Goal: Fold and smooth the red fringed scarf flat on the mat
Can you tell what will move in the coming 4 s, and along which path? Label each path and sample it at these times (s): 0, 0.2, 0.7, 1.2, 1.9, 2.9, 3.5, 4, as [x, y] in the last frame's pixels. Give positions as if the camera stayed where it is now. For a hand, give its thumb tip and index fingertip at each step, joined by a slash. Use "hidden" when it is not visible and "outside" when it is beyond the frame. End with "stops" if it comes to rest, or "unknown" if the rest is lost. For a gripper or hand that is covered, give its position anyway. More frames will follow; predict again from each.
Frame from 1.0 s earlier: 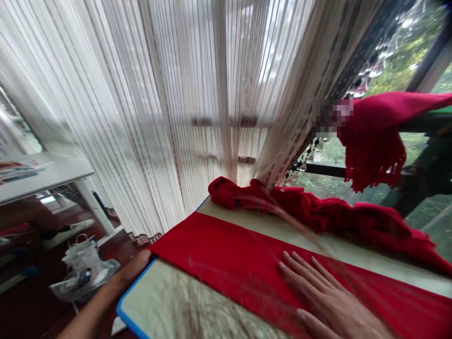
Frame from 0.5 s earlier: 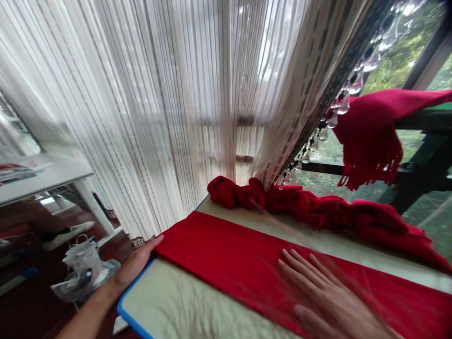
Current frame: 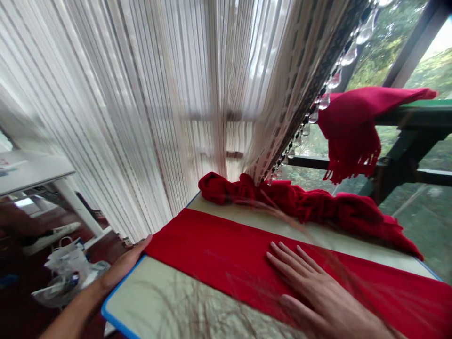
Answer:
flat red fringed scarf: [268, 266] [266, 267] [266, 267] [266, 267] [262, 263] [262, 264] [282, 268] [282, 268]
left hand: [155, 238]/[162, 238] [146, 238]/[148, 250] [227, 267]/[236, 233] [243, 278]/[254, 246] [261, 229]/[259, 229] [264, 225]/[261, 225] [263, 237]/[266, 234] [270, 269]/[276, 237]
right hand: [280, 301]/[266, 255] [281, 301]/[266, 254] [283, 310]/[267, 255] [285, 303]/[270, 251] [291, 283]/[278, 246] [287, 286]/[273, 250] [287, 308]/[269, 256] [286, 308]/[269, 255]

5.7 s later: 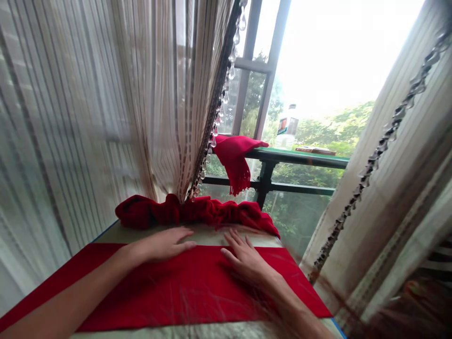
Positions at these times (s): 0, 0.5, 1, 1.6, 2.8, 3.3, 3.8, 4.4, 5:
left hand: [196, 249]/[195, 237] [188, 277]/[192, 246] [192, 277]/[193, 243] [191, 268]/[186, 243] [198, 284]/[201, 242] [195, 287]/[193, 249] [192, 282]/[196, 245] [192, 284]/[196, 251] [193, 282]/[196, 252]
right hand: [221, 251]/[225, 234] [202, 280]/[204, 246] [201, 283]/[204, 249] [198, 283]/[199, 247] [198, 279]/[199, 249] [195, 282]/[198, 248] [194, 292]/[198, 252] [197, 282]/[198, 250] [196, 283]/[198, 247]

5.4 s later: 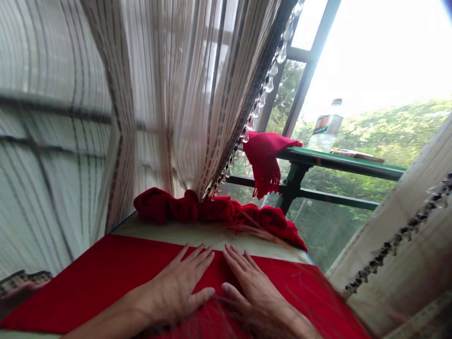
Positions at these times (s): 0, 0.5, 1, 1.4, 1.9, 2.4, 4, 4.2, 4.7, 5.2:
left hand: [216, 292]/[216, 256] [220, 281]/[221, 243] [218, 300]/[217, 257] [219, 298]/[218, 256] [220, 285]/[218, 249] [221, 289]/[221, 247] [222, 278]/[220, 235] [219, 295]/[219, 256] stops
right hand: [221, 289]/[222, 251] [220, 293]/[220, 255] [224, 278]/[225, 241] [225, 277]/[226, 239] [219, 292]/[221, 255] [221, 292]/[221, 256] [221, 294]/[221, 255] [222, 289]/[221, 253] [224, 277]/[227, 242] [218, 293]/[219, 254]

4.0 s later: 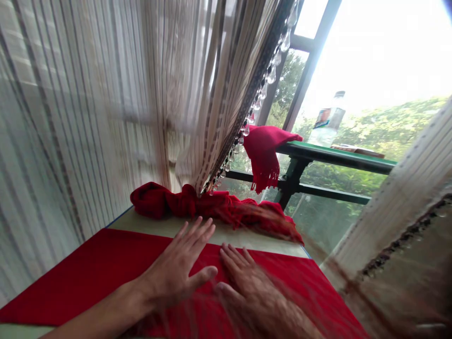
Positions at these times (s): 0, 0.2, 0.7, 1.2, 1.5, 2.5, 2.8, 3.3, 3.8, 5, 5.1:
left hand: [218, 273]/[217, 231] [216, 290]/[216, 251] [215, 293]/[215, 252] [217, 293]/[216, 253] [218, 283]/[218, 243] [214, 280]/[212, 242] [212, 288]/[211, 249] [211, 286]/[211, 249] [197, 274]/[199, 237] [220, 275]/[213, 244] [218, 274]/[211, 243]
right hand: [217, 289]/[218, 251] [218, 284]/[218, 248] [220, 272]/[224, 238] [214, 288]/[216, 249] [215, 286]/[217, 251] [218, 281]/[220, 243] [215, 288]/[220, 251] [215, 289]/[219, 252] [216, 290]/[219, 254] [225, 281]/[223, 252] [225, 281]/[223, 251]

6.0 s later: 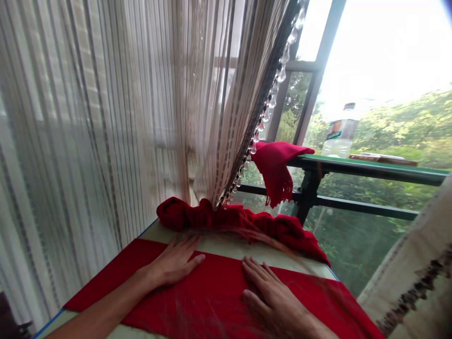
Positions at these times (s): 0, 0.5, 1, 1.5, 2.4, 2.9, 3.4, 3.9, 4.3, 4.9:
left hand: [205, 257]/[203, 237] [208, 264]/[211, 242] [221, 283]/[224, 251] [226, 298]/[229, 263] [228, 297]/[233, 264] [228, 299]/[227, 259] [224, 284]/[224, 255] [223, 287]/[221, 254] stops
right hand: [242, 295]/[242, 264] [238, 301]/[234, 267] [236, 310]/[234, 266] [230, 302]/[229, 262] [226, 303]/[226, 263] [231, 298]/[234, 263] [241, 283]/[243, 259] [227, 293]/[226, 263] [234, 285]/[234, 259] [225, 280]/[226, 258]

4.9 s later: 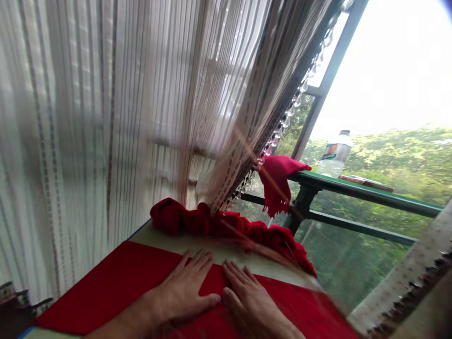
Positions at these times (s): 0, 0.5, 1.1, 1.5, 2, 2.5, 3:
flat red fringed scarf: [215, 302] [215, 302] [215, 302] [215, 302] [215, 302] [232, 312] [221, 309]
left hand: [221, 301]/[216, 262] [219, 300]/[217, 261] [215, 299]/[214, 263] [212, 294]/[214, 263] [189, 271]/[181, 279] [216, 288]/[199, 290] [218, 287]/[207, 292]
right hand: [223, 291]/[222, 267] [216, 323]/[217, 276] [215, 322]/[216, 278] [220, 319]/[218, 276] [254, 305]/[246, 275] [286, 301]/[281, 280] [305, 302]/[302, 283]

